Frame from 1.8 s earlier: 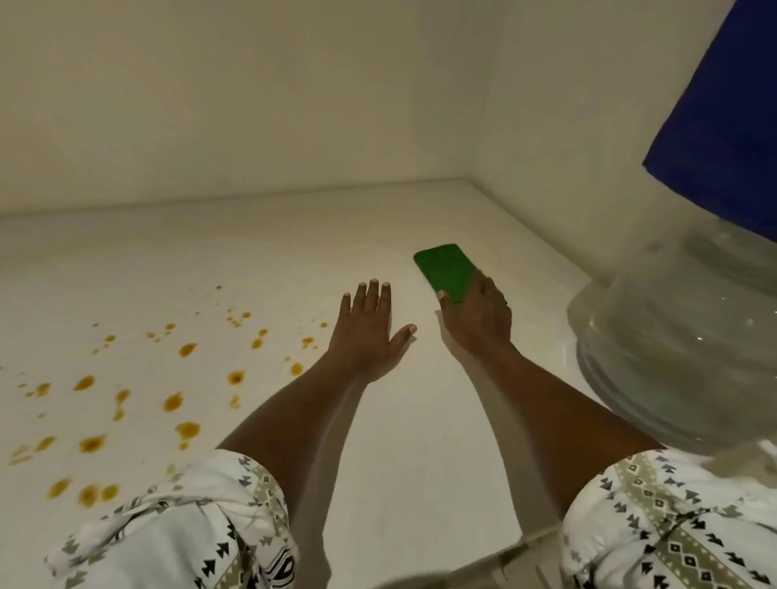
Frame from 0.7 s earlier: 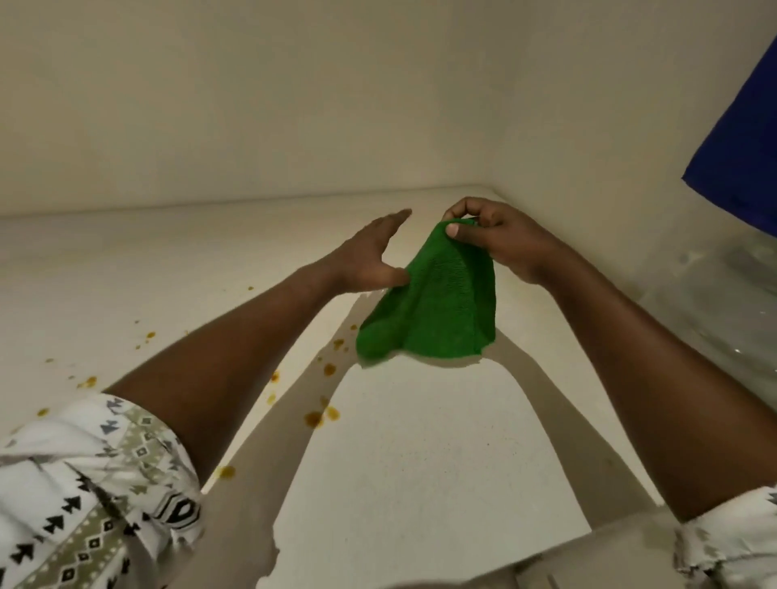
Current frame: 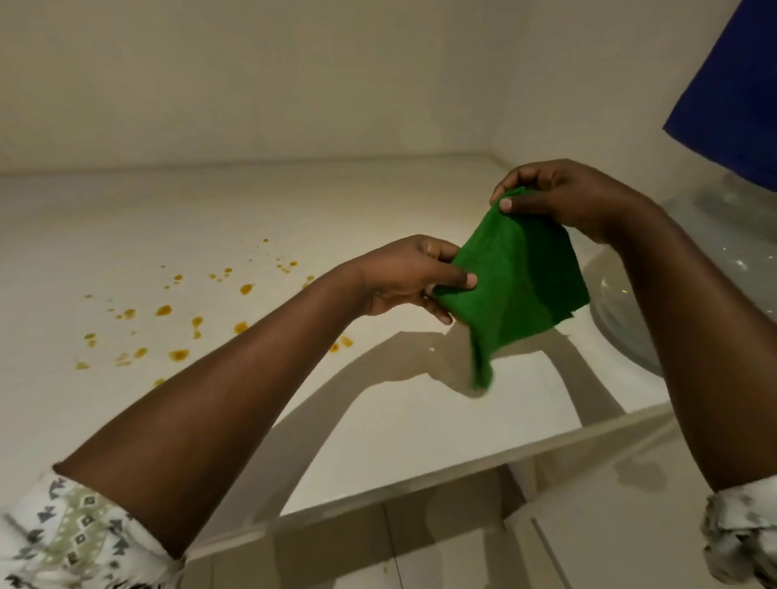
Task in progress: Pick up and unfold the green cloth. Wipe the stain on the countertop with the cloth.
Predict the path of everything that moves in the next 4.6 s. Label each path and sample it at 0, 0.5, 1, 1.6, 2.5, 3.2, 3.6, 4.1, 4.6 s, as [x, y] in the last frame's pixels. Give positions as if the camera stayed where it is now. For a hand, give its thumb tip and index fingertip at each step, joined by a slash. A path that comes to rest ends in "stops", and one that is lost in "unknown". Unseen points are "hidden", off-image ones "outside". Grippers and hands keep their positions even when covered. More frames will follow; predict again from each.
green cloth: [510, 279] [475, 317] [400, 281] [406, 307] [408, 326] [379, 303] [180, 436] [268, 324] [403, 369]
left hand: [466, 283]/[477, 285] [379, 319]/[357, 314] [182, 405]/[147, 399] [149, 425]/[130, 401] [145, 430]/[131, 401] [31, 486]/[22, 477] [29, 486]/[22, 463] [27, 480]/[22, 457] [26, 470]/[18, 455]
right hand: [500, 205]/[493, 202] [423, 292]/[456, 269] [356, 278]/[365, 256] [369, 313]/[357, 288] [353, 320]/[375, 292] [326, 299]/[344, 277] [117, 483]/[95, 440] [209, 336]/[218, 301] [358, 369]/[356, 334]

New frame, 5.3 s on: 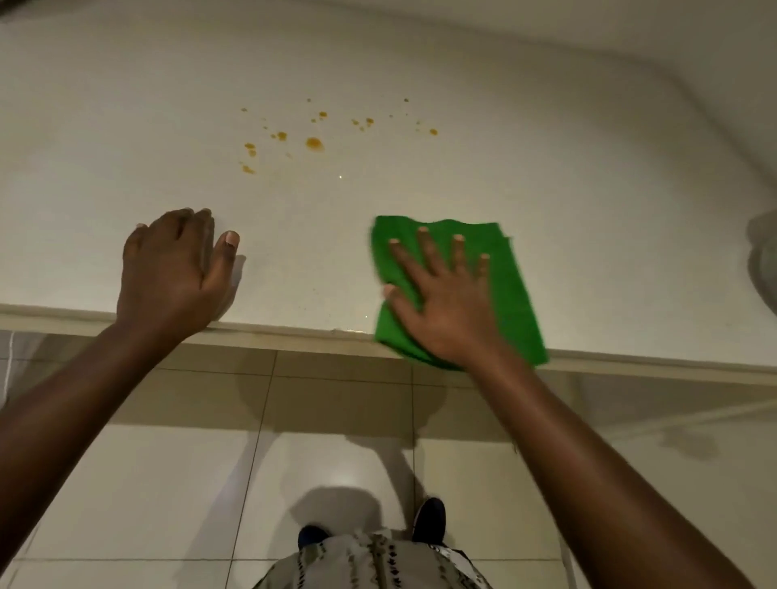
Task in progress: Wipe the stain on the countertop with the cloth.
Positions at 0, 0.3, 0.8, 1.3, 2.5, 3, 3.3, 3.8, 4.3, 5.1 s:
green cloth: [454, 291] [590, 304] [247, 269] [336, 156] [506, 180] [369, 118] [329, 201] [360, 97] [211, 195] [373, 223]
left hand: [228, 243]/[204, 232] [232, 245]/[206, 249] [123, 189]/[160, 213] [156, 203]/[140, 194] [189, 227]/[163, 224] [182, 223]/[164, 218] [179, 222]/[162, 219] [178, 219]/[164, 215] [164, 203]/[124, 181] [193, 225]/[165, 205]
right hand: [389, 283]/[398, 239] [530, 271]/[567, 249] [162, 290]/[164, 244] [285, 150]/[286, 126] [461, 174]/[459, 149] [324, 112]/[330, 97] [289, 222]/[260, 195] [315, 91]/[319, 75] [155, 225]/[128, 194] [309, 219]/[324, 185]

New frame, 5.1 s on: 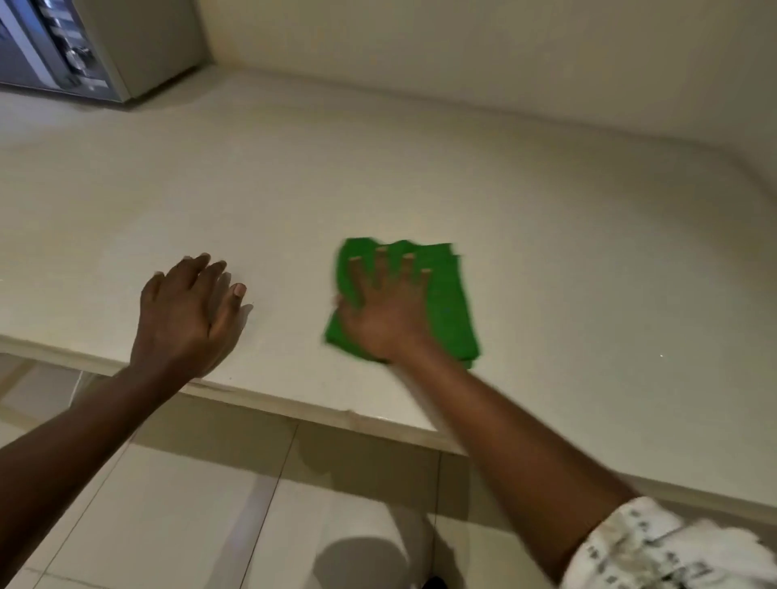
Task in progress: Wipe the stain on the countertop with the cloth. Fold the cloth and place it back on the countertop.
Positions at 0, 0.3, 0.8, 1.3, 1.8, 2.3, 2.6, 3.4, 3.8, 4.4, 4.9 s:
green cloth: [403, 301] [414, 345] [567, 369] [672, 410] [403, 342] [327, 220] [215, 265] [389, 365] [513, 388] [521, 401] [507, 401]
left hand: [239, 294]/[220, 273] [238, 298]/[222, 277] [332, 335]/[318, 304] [334, 338]/[319, 311] [216, 323]/[218, 282] [189, 307]/[179, 262] [169, 300]/[159, 249] [365, 391]/[365, 316] [492, 411]/[485, 333] [489, 411]/[487, 362] [476, 367]/[458, 369]
right hand: [342, 295]/[361, 261] [351, 346]/[354, 302] [498, 347]/[515, 308] [594, 353]/[647, 344] [341, 338]/[358, 292] [262, 205]/[314, 189] [155, 281]/[172, 229] [366, 374]/[408, 313] [509, 402]/[544, 339] [552, 434]/[563, 372] [556, 421]/[552, 408]

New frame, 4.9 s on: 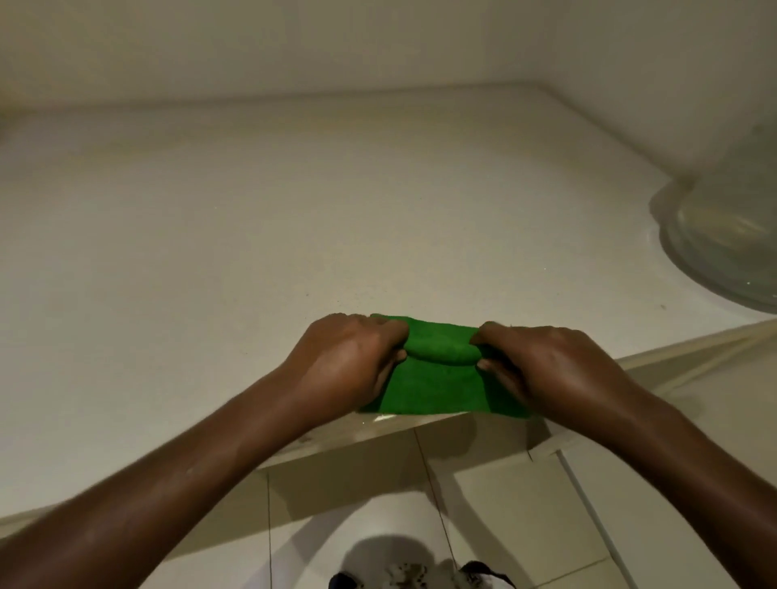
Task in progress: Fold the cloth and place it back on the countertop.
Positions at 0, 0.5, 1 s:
green cloth: [439, 362] [476, 280] [544, 155]
left hand: [402, 344]/[388, 352] [410, 242]/[426, 244] [501, 132]/[507, 131]
right hand: [483, 360]/[477, 350] [532, 263]/[511, 252] [570, 168]/[566, 153]

